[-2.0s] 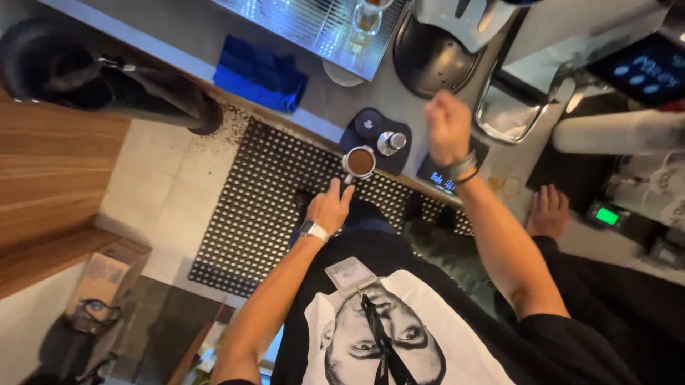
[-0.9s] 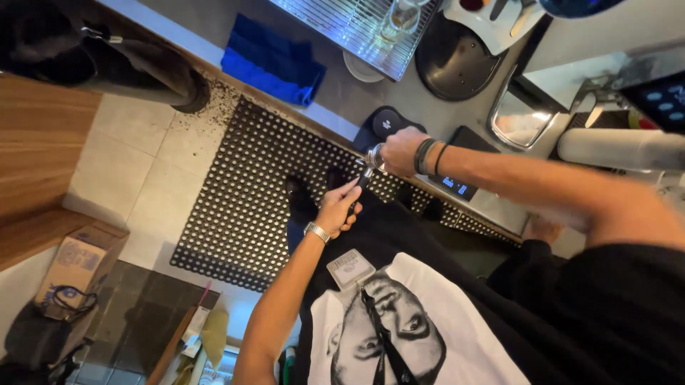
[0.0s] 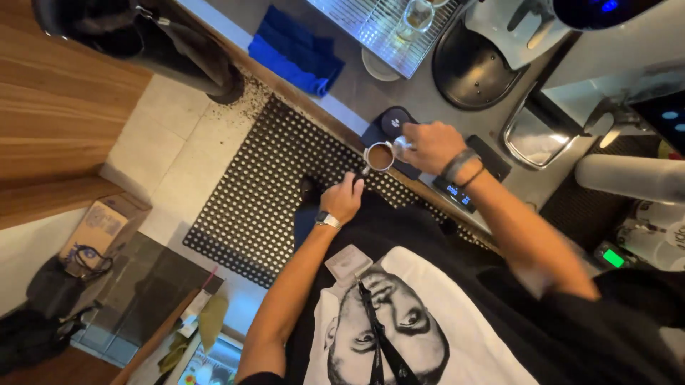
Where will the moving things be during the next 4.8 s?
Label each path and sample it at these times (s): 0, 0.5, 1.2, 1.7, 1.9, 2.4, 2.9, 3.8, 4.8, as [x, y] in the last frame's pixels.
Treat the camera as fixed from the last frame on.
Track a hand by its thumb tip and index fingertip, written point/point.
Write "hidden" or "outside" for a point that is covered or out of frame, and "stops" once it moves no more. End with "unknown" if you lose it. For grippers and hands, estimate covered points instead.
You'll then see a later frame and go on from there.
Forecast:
black-handled portafilter: [374, 163] [329, 97] outside outside outside outside stops
black-handled portafilter: hidden outside outside outside outside outside outside outside [292, 79]
steel tamper: [404, 147] [417, 157] stops
left hand: [363, 182]/[354, 180] [301, 127]/[309, 112] outside outside outside outside outside outside outside
right hand: [405, 152]/[410, 142] [337, 135]/[337, 137] outside outside outside outside outside outside [269, 92]/[269, 105]

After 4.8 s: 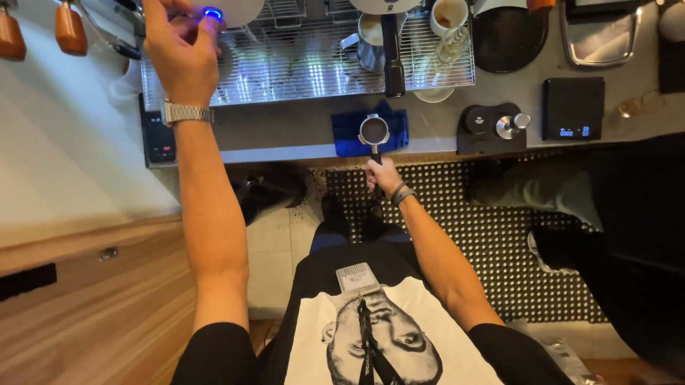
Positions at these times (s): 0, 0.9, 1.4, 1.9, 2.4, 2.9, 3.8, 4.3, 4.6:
black-handled portafilter: [375, 142] [399, 147] [361, 139] [275, 180] [242, 199] [248, 208] [329, 198] [335, 205] [326, 215]
blue cloth: [369, 133] [253, 125] [331, 135] stops
dark grey rag: hidden hidden hidden hidden hidden hidden [278, 191] [314, 223] [293, 229]
left hand: [210, 14]/[190, 10] [257, 142]/[250, 133] [355, 156]/[342, 132] [235, 263]/[244, 263] [211, 232]/[210, 229] [293, 207]/[289, 204] [322, 206]/[294, 181] [290, 221]/[289, 219] [276, 225]/[274, 221]
right hand: [365, 164]/[373, 173] [379, 175]/[388, 185] [349, 171]/[359, 179] [287, 190]/[285, 200] [248, 215]/[257, 204] [246, 227]/[252, 226] [326, 209]/[325, 218] [342, 215]/[344, 229] [333, 227]/[334, 241]

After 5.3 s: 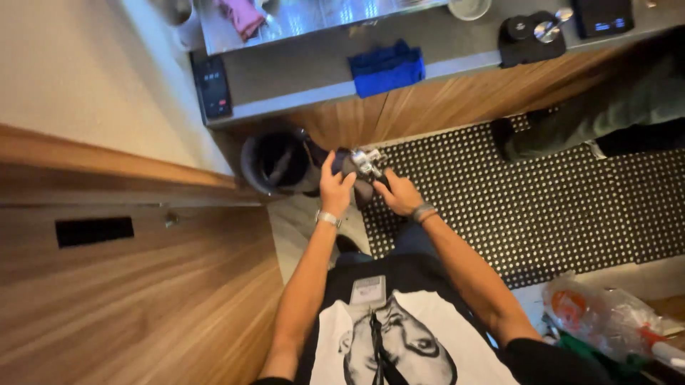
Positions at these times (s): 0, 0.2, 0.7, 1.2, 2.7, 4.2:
black-handled portafilter: [371, 168] [387, 177] [398, 177] [414, 160] [515, 116] outside
dark grey rag: [345, 171] [350, 177] [370, 159] [349, 163] [350, 159] hidden
left hand: [353, 175]/[331, 152] [353, 178]/[350, 173] [392, 179]/[376, 143] [359, 153]/[355, 142] [409, 163]/[403, 153] outside
right hand: [375, 180]/[385, 181] [393, 186]/[390, 200] [382, 184]/[380, 191] [410, 172]/[410, 158] [482, 146]/[476, 145] [634, 40]/[637, 6]

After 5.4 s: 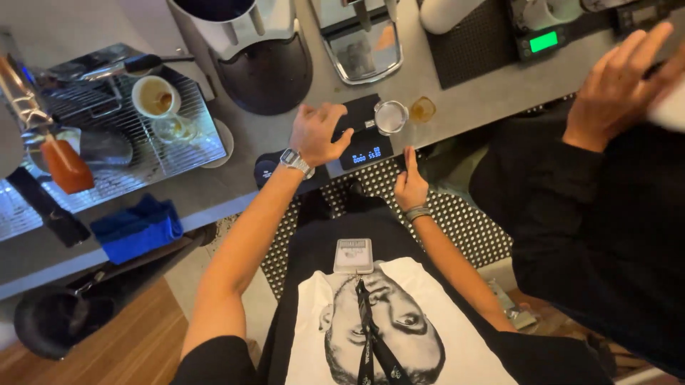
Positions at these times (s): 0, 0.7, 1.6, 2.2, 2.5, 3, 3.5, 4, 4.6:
black-handled portafilter: [379, 121] [306, 83] [252, 59] [252, 73] [252, 73] [252, 73] [252, 73] [252, 73] [248, 61]
left hand: [350, 132]/[347, 111] [318, 121]/[307, 113] [281, 68]/[237, 52] [286, 234]/[280, 234] [281, 244]/[283, 237] [267, 244]/[266, 224] [266, 239]/[237, 202] [265, 140]/[264, 138] [252, 56]/[245, 63]
right hand: [406, 172]/[411, 146] [408, 174]/[412, 145] [406, 173]/[412, 146] [414, 159]/[416, 144] [384, 187]/[390, 172] [321, 225]/[316, 219] [337, 215]/[332, 208] [357, 192]/[357, 194] [417, 145]/[439, 133]

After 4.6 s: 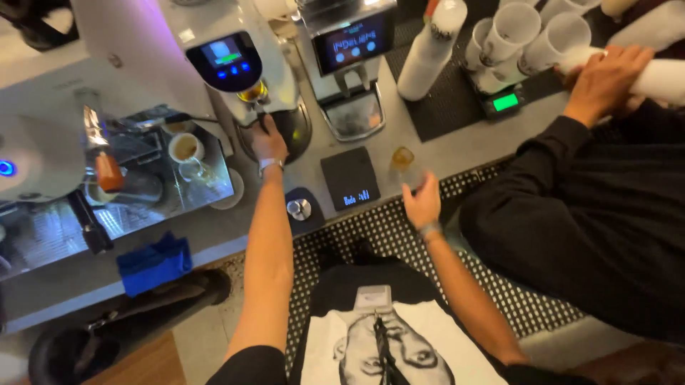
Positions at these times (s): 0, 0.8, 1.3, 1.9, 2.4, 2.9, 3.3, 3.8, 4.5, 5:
black-handled portafilter: [262, 118] [260, 116] [259, 117] [259, 121] [253, 129] stops
blue cloth: [154, 264] [154, 264] [154, 264] [154, 264] [154, 264] [243, 247] [379, 176] [398, 174] [308, 254] [191, 240]
small amber shot glass: [402, 159] [402, 116] [391, 111] [431, 119] stops
left hand: [265, 114]/[262, 122] [266, 116]/[261, 121] [265, 116]/[259, 122] [275, 128]/[264, 117] [250, 211]/[253, 216] [247, 251]/[242, 250] [348, 242]/[354, 218] [337, 272]/[337, 257] [293, 267]/[293, 250] [165, 248]/[152, 239]
right hand: [405, 183]/[425, 173] [393, 124]/[411, 110] [378, 118]/[400, 105] [419, 123]/[454, 107] [330, 212]/[322, 214] [290, 260]/[292, 258] [392, 187]/[390, 172] [405, 194]/[395, 172] [321, 241]/[318, 223] [258, 272]/[259, 272]

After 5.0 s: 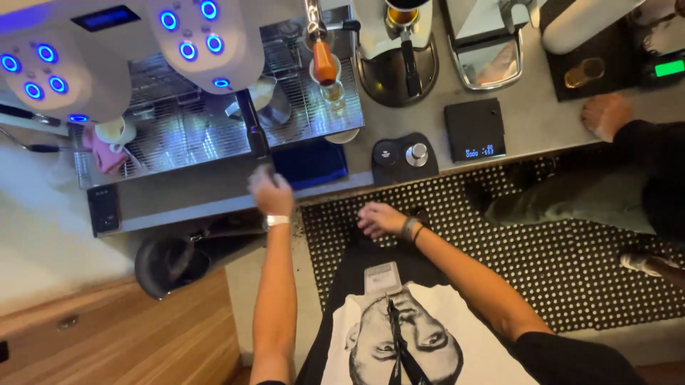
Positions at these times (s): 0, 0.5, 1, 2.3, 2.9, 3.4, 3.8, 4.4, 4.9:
black-handled portafilter: [409, 58] [409, 58] [396, 40] [502, 115] [502, 115] [493, 108] [404, 61] [401, 42] [402, 46]
left hand: [276, 175]/[266, 164] [378, 159]/[374, 147] [400, 45]/[389, 53] [490, 136]/[472, 115] [479, 108]/[457, 109] [491, 124]/[467, 120] [408, 80]/[385, 81] [410, 47]/[393, 57] [408, 50]/[396, 63]
right hand: [362, 214]/[358, 215] [416, 188]/[411, 185] [488, 180]/[477, 179] [534, 133]/[528, 110] [519, 163]/[522, 141] [544, 126]/[539, 119] [443, 34]/outside outside outside

